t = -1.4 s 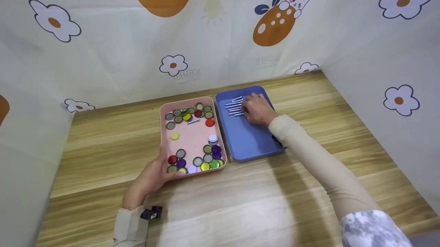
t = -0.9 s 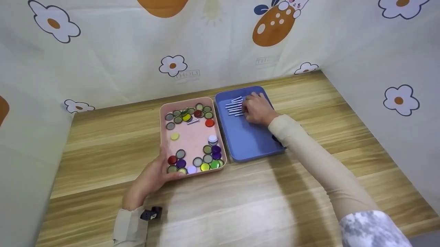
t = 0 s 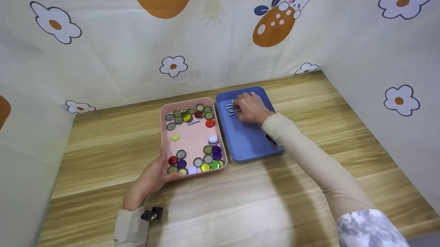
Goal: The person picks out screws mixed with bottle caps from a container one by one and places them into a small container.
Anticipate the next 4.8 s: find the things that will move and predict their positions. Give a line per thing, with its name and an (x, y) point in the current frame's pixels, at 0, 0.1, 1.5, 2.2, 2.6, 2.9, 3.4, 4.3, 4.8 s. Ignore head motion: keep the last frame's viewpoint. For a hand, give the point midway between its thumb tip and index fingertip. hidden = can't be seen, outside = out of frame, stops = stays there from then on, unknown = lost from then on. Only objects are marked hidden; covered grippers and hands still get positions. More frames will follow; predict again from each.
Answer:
silver screw: (194, 123) (194, 123) (194, 123) (194, 123) (194, 123) (193, 122) (194, 124) (196, 121) (206, 115)
right hand: (234, 112) (232, 112) (200, 115) (195, 122) (195, 123) (196, 125) (196, 126) (196, 122) (207, 117)

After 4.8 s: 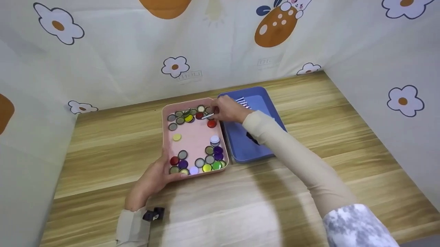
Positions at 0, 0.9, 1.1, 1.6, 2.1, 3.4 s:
silver screw: (208, 116) (223, 109) (226, 109) (235, 110) (240, 115) (243, 117)
right hand: (208, 117) (224, 112) (228, 112) (237, 113) (242, 117) (244, 119)

